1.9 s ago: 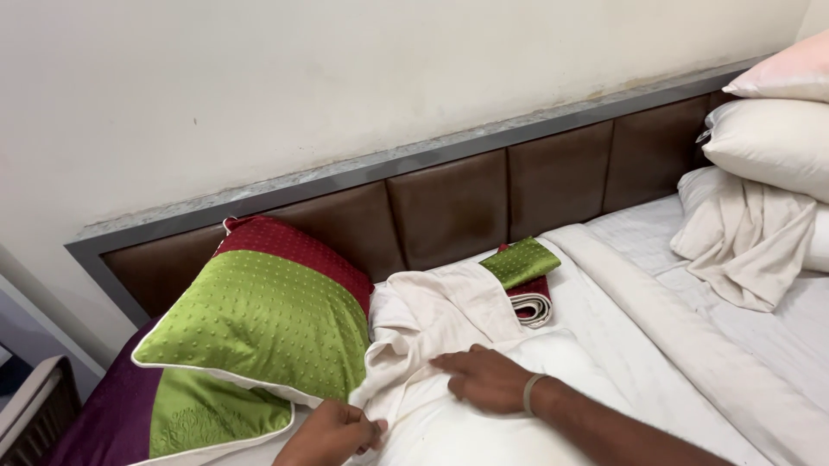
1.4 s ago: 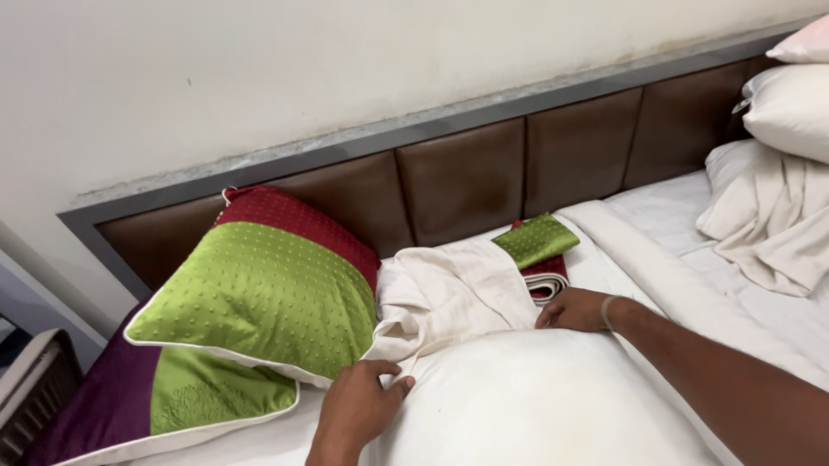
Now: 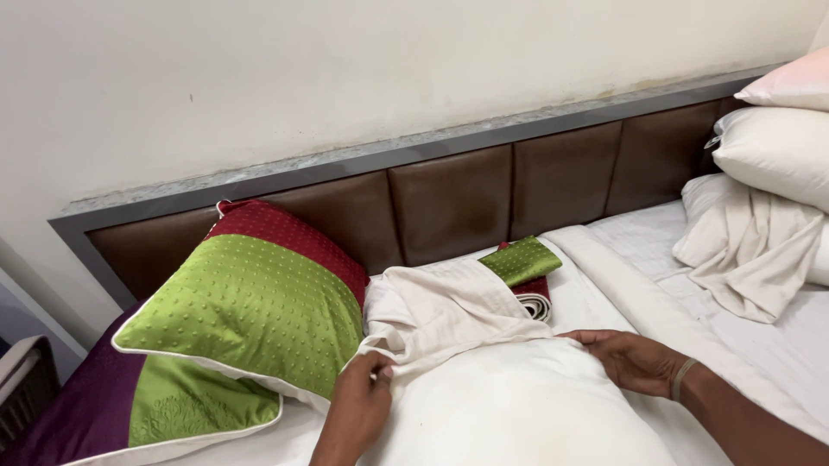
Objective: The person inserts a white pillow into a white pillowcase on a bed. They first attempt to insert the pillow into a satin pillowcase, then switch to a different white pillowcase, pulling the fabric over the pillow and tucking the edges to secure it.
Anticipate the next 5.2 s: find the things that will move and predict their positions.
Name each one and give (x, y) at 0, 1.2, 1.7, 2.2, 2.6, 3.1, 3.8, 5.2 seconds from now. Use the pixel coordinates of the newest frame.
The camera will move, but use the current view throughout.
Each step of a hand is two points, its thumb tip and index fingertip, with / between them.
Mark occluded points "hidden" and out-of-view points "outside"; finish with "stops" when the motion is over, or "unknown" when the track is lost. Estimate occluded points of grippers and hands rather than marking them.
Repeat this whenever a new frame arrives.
white pillow: (512, 417) (503, 412) (519, 396) (518, 406) (517, 422) (517, 429) outside (492, 446)
white striped pillowcase: (443, 315) (444, 320) (454, 308) (456, 315) (459, 325) (451, 322) (462, 350) (453, 337)
left hand: (389, 370)/(389, 366) (352, 402)/(346, 397) unknown
right hand: (588, 354)/(562, 339) (587, 351)/(576, 334) (604, 347)/(598, 318) (626, 344)/(617, 324) (606, 358)/(597, 344) (566, 353)/(558, 339) (558, 423)/(548, 380) (601, 411)/(568, 378)

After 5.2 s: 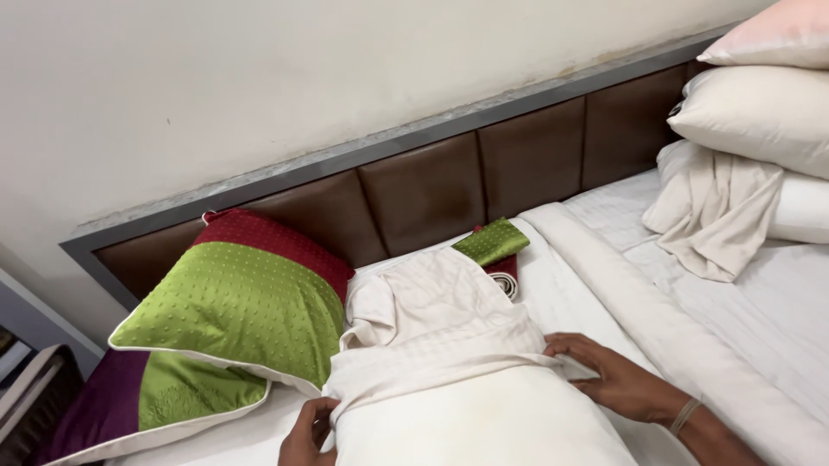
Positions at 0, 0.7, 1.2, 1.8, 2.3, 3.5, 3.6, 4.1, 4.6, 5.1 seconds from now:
white pillow: (473, 421) (480, 389) (489, 398) (487, 423) (490, 421) (484, 385) (483, 386) (481, 388) (490, 390) (494, 395)
white striped pillowcase: (434, 324) (451, 299) (448, 301) (454, 329) (457, 331) (452, 301) (450, 303) (451, 302) (454, 311) (456, 307)
left hand: (352, 439)/(340, 402) (354, 385)/(352, 373) (377, 371)/(373, 369) (401, 446)/(391, 425) (376, 436)/(375, 408) (362, 401)/(355, 385) (362, 402)/(357, 385) (382, 404)/(375, 397) (364, 407)/(346, 393) (380, 372)/(383, 369)
right hand: (568, 383)/(538, 354) (588, 340)/(584, 326) (562, 333)/(559, 328) (572, 402)/(576, 382) (604, 377)/(593, 361) (579, 337)/(571, 334) (576, 353)/(565, 334) (563, 348)/(559, 323) (597, 358)/(590, 349) (591, 330)/(569, 318)

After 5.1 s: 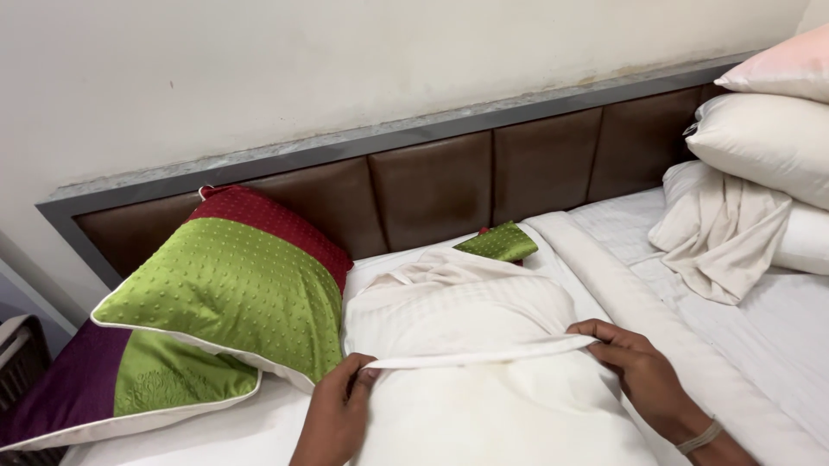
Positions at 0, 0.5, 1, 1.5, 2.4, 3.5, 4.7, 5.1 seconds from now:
white pillow: (490, 408) (493, 420) (488, 425) (485, 415) (486, 434) (477, 445) (459, 349) (446, 351)
white striped pillowcase: (456, 313) (467, 330) (455, 338) (454, 326) (451, 344) (448, 350) (431, 263) (425, 266)
left hand: (372, 376)/(374, 372) (387, 399)/(390, 384) (395, 415)/(396, 391) (408, 394)/(423, 359) (393, 412)/(391, 393) (422, 436)/(388, 373) (366, 335)/(358, 319) (383, 333)/(383, 308)
right hand: (593, 348)/(570, 333) (584, 384)/(581, 374) (574, 391)/(556, 356) (555, 379)/(529, 350) (544, 388)/(533, 359) (538, 425)/(524, 378) (516, 289)/(518, 262) (489, 299)/(482, 276)

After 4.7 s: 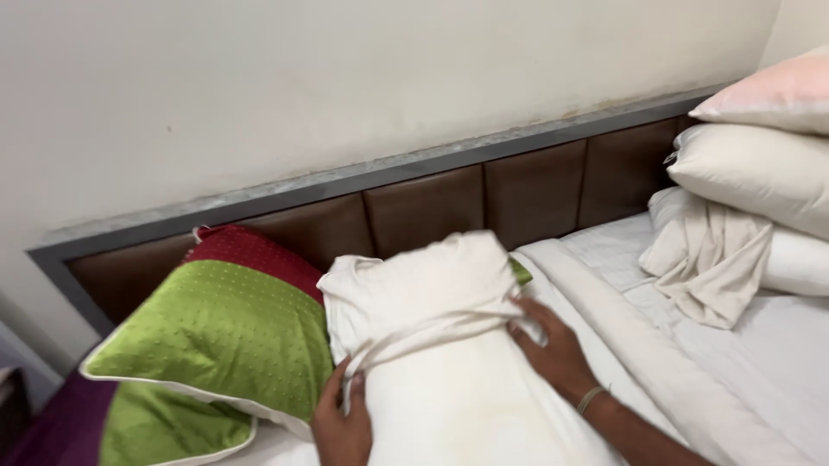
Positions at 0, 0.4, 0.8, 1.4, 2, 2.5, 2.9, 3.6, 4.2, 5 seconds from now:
white pillow: (453, 388) (439, 393) (446, 413) (451, 401) (451, 398) (462, 403) (454, 401) (455, 412) (459, 428) (453, 403)
white striped pillowcase: (421, 298) (415, 302) (421, 319) (421, 319) (428, 319) (441, 322) (425, 319) (429, 332) (431, 335) (429, 325)
left hand: (354, 377)/(346, 359) (373, 375)/(372, 347) (364, 413)/(374, 399) (340, 407)/(343, 379) (342, 401)/(340, 391) (358, 406)/(349, 409) (406, 381)/(389, 353) (436, 403)/(419, 378) (417, 430)/(414, 410) (360, 428)/(357, 412)
right hand: (510, 323)/(510, 294) (483, 335)/(475, 310) (509, 378)/(493, 368) (525, 348)/(513, 322) (543, 356)/(536, 338) (557, 370)/(553, 344) (489, 359)/(486, 343) (498, 381)/(487, 369) (509, 419)/(496, 401) (521, 381)/(519, 361)

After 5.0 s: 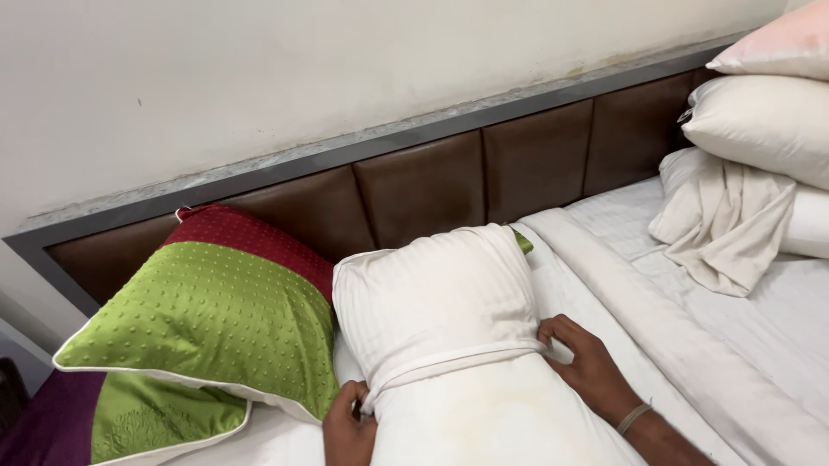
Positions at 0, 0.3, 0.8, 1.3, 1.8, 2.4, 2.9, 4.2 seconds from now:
white pillow: (466, 386) (464, 386) (469, 383) (472, 384) (477, 388) (475, 390) (495, 385) (480, 408)
white striped pillowcase: (438, 307) (441, 313) (443, 308) (448, 308) (449, 316) (458, 316) (467, 309) (452, 326)
left hand: (371, 414)/(367, 398) (365, 416)/(359, 413) (366, 421)/(358, 399) unknown
right hand: (537, 362)/(534, 341) (554, 340)/(560, 334) (556, 350)/(547, 321) (527, 349)/(530, 297) (566, 335)/(557, 309) (596, 359)/(598, 354) (605, 351)/(586, 337) (593, 369)/(586, 357)

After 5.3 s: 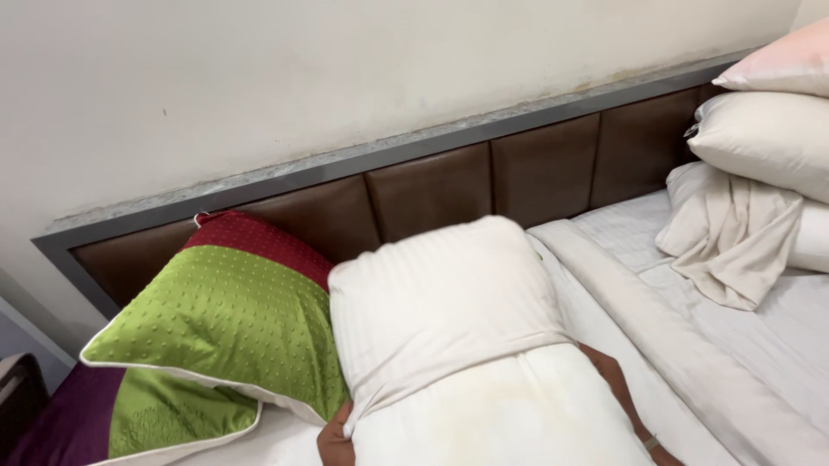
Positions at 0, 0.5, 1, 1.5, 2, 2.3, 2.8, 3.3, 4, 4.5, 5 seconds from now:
white pillow: (469, 375) (482, 381) (474, 393) (491, 394) (490, 398) (491, 400) (482, 400) (471, 396) (472, 403) (469, 395) (479, 395)
white striped pillowcase: (447, 308) (457, 326) (458, 331) (465, 325) (469, 330) (465, 332) (463, 341) (456, 350) (462, 359) (458, 337) (468, 348)
right hand: (541, 425)/(533, 404) (561, 462)/(555, 441) (583, 414)/(577, 397) (578, 374)/(571, 362) (568, 382)/(563, 380) (543, 445)/(534, 385) (554, 425)/(534, 402) (567, 454)/(556, 430) (615, 456)/(584, 422) (574, 424)/(567, 386) (601, 421)/(622, 411)

